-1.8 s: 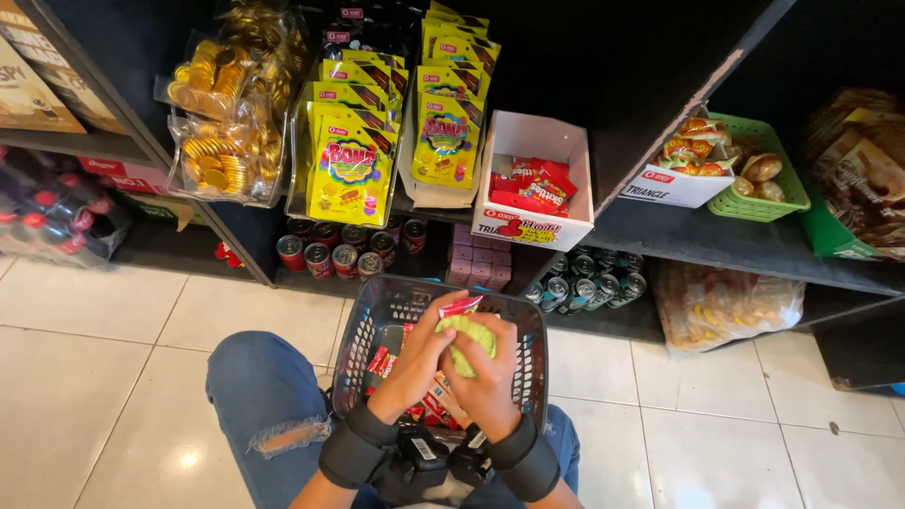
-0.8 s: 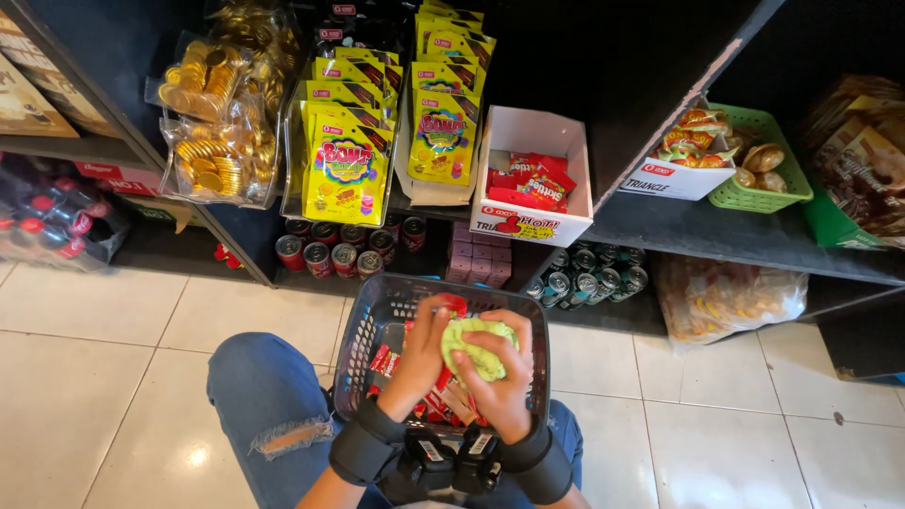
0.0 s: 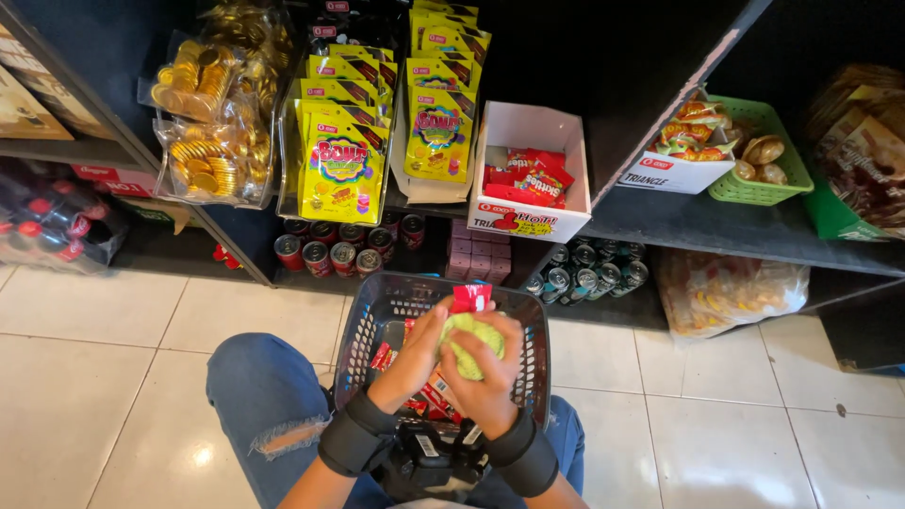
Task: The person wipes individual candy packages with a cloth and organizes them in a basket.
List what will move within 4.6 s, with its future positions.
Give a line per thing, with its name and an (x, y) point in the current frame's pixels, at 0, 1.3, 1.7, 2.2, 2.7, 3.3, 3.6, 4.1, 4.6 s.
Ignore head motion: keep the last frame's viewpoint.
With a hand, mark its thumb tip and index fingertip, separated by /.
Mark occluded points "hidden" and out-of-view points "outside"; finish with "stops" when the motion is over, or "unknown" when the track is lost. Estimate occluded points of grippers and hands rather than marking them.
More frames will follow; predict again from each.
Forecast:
light green cloth: (472, 342) (503, 330) (487, 334) (504, 326) (536, 285) (592, 149) (576, 145) (556, 162) (541, 275)
red Skittles packet: (471, 303) (471, 316) (459, 312) (467, 313) (498, 269) hidden hidden hidden hidden
left hand: (439, 308)/(470, 302) (463, 328)/(473, 309) (468, 323)/(471, 306) (483, 314)/(486, 302) (509, 263)/(506, 258) (552, 139)/(569, 118) (541, 140)/(552, 119) (528, 166)/(542, 140) (519, 280)/(521, 239)
right hand: (449, 346)/(456, 333) (475, 339)/(482, 326) (470, 345)/(481, 315) (486, 338)/(488, 310) (521, 295)/(526, 264) (574, 164)/(587, 130) (563, 160)/(568, 129) (553, 174)/(556, 143) (523, 286)/(526, 261)

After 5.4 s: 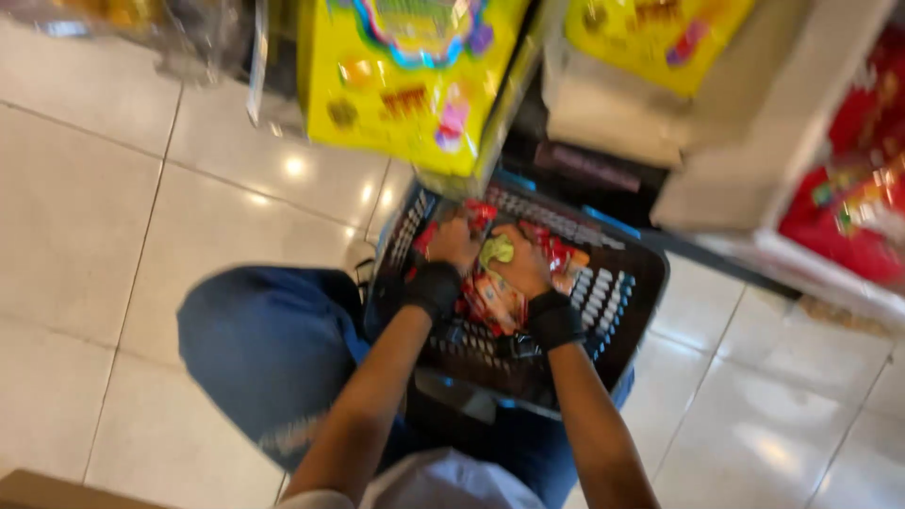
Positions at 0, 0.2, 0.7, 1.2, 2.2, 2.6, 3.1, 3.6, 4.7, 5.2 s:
light green cloth: (496, 252) (489, 269) (494, 257) (498, 246) (559, 358) (581, 382) (580, 376) (589, 365) (565, 402) (546, 398)
red Skittles packet: hidden hidden hidden hidden (555, 293) (532, 330) (517, 356) (512, 336) (593, 332) (565, 330)
left hand: (478, 236)/(472, 221) (479, 252)/(463, 229) (472, 267)/(457, 249) (495, 247)/(484, 233) (534, 291)/(572, 266) (538, 329)/(587, 304) (525, 327)/(584, 310) (511, 307)/(558, 289) (521, 329)/(584, 308) (504, 331)/(571, 298)
right hand: (489, 259)/(496, 229) (484, 267)/(489, 234) (473, 262)/(478, 230) (483, 258)/(486, 229) (522, 350)/(545, 341) (544, 366)/(571, 362) (546, 365)/(575, 361) (553, 356)/(585, 350) (521, 390)/(550, 392) (509, 385)/(536, 384)

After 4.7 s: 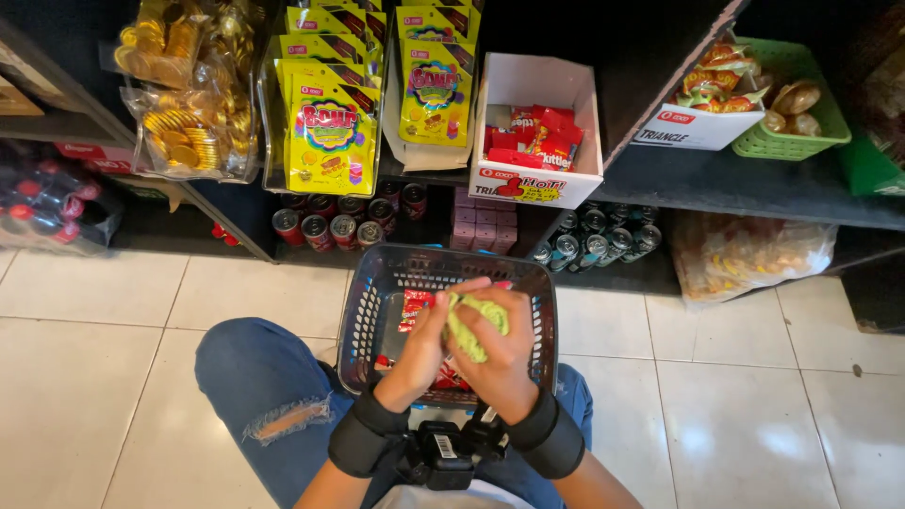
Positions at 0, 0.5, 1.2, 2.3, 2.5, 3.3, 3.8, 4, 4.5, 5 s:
light green cloth: (475, 324) (465, 328) (501, 313) (478, 328) (489, 313) (469, 359) (513, 274) (522, 232) (567, 93) (545, 94)
red Skittles packet: (488, 290) (469, 290) (438, 313) (462, 296) (460, 339) hidden hidden hidden hidden (482, 74)
left hand: (440, 289)/(483, 284) (428, 290)/(471, 276) (416, 286)/(453, 282) (441, 280)/(487, 272) (449, 280)/(476, 268) (476, 276)/(488, 267) (493, 271)/(508, 243) (499, 231)/(513, 204) (539, 91)/(547, 70) (525, 121)/(535, 72)
right hand: (451, 332)/(458, 309) (444, 334)/(451, 309) (480, 317)/(488, 298) (454, 335)/(458, 312) (472, 330)/(467, 302) (459, 370)/(454, 335) (492, 272)/(508, 246) (503, 225)/(520, 196) (545, 89)/(564, 58) (529, 96)/(543, 69)

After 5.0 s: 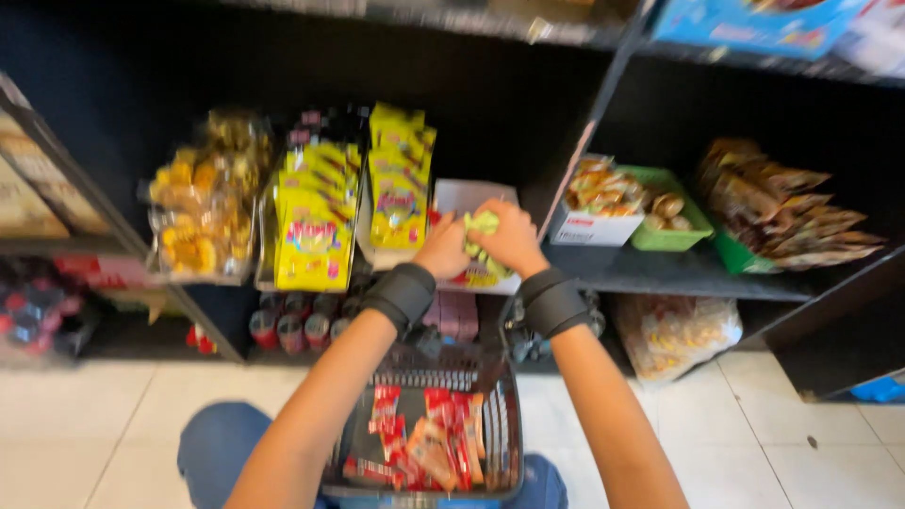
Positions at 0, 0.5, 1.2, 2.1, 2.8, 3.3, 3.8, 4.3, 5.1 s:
light green cloth: (482, 233) (450, 369) (427, 500) (426, 480) (462, 429) (452, 433) (448, 452) (444, 451) (437, 448)
red Skittles packet: (436, 222) hidden hidden hidden (446, 249) stops
red Skittles packet: hidden hidden hidden hidden (437, 435) (425, 448) (427, 453) (429, 449) (412, 487)
left hand: (471, 253)/(475, 220) (448, 381)/(446, 352) outside/(407, 504) (426, 485)/(422, 474) (430, 478)/(437, 420) (418, 489)/(425, 429) (425, 504)/(431, 444) (425, 502)/(433, 441) (419, 505)/(426, 450)
right hand: (471, 235)/(479, 217) (440, 378)/(436, 348) (415, 505)/(415, 485) (422, 492)/(412, 464) (446, 436)/(449, 411) (434, 445)/(437, 419) (431, 460)/(433, 434) (431, 464)/(434, 436) (423, 463)/(431, 434)

